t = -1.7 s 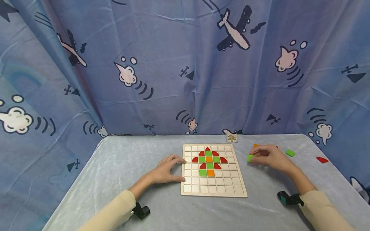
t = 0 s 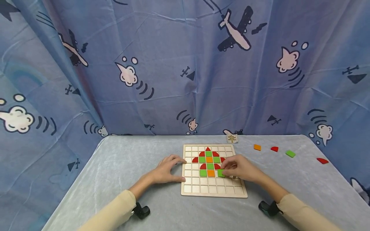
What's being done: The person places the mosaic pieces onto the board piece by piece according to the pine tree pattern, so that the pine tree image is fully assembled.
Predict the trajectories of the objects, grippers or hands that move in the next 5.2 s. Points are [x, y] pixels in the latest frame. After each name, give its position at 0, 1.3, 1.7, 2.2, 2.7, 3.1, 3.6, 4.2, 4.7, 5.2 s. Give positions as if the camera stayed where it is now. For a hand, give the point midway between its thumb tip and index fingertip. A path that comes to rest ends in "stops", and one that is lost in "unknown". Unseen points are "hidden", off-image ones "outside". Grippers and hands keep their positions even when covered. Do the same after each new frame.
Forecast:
right hand: [228, 171] [232, 171] [242, 169] [257, 165] [269, 160] [280, 158] [284, 153] [280, 149] stops

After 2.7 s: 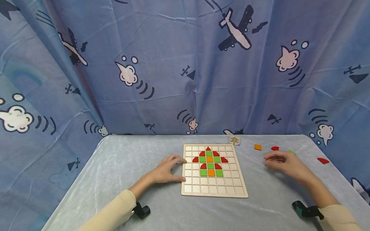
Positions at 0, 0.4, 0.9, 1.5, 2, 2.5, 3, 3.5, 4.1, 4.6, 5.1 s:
red quarter-circle tile: [275, 148] [275, 148] [275, 148] [275, 148] [275, 148] [276, 149] [272, 150] [263, 151] [250, 160] [238, 165] [228, 166]
right hand: [269, 160] [280, 158] [285, 153] [281, 149] [281, 149] [281, 150] [278, 149] [269, 150] [257, 158] [244, 163] [234, 164]

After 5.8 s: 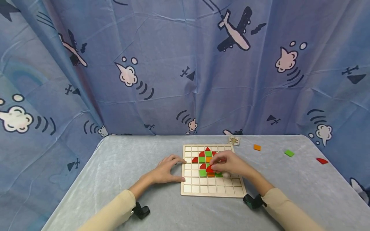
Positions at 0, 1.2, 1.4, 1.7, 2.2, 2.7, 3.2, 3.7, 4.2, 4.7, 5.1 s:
red quarter-circle tile: [210, 169] [197, 172] stops
right hand: [217, 167] [203, 170] [203, 170] [203, 171] [204, 170] [216, 166] [236, 164] [258, 163] [282, 160] [312, 157] [327, 158]

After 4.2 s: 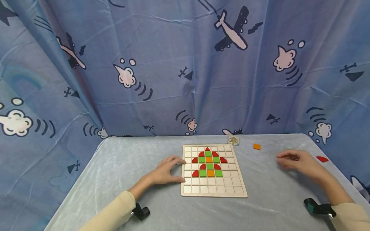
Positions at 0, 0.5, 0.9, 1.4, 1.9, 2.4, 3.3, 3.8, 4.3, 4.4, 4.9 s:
right hand: [282, 159] [313, 155] [327, 157] [329, 159] [328, 158] [328, 159] [325, 160] [325, 161] stops

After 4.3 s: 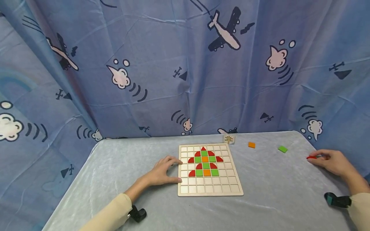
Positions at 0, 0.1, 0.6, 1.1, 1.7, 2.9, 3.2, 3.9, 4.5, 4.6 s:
red quarter-circle tile: [312, 157] [312, 157] [311, 158] [309, 158] [301, 156] [255, 165] [244, 172] [232, 172] [224, 173] [224, 173]
right hand: [317, 159] [317, 159] [316, 159] [314, 160] [304, 158] [259, 165] [251, 172] [237, 171] [230, 172] [230, 172]

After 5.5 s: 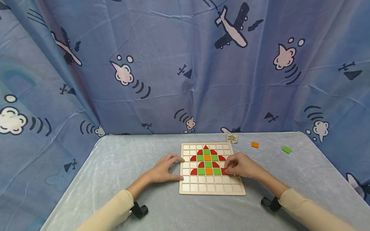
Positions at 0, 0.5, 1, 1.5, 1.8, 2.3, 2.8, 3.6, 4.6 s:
right hand: [231, 170] [238, 166] [253, 157] [267, 149] [278, 147] [291, 147] [292, 149] stops

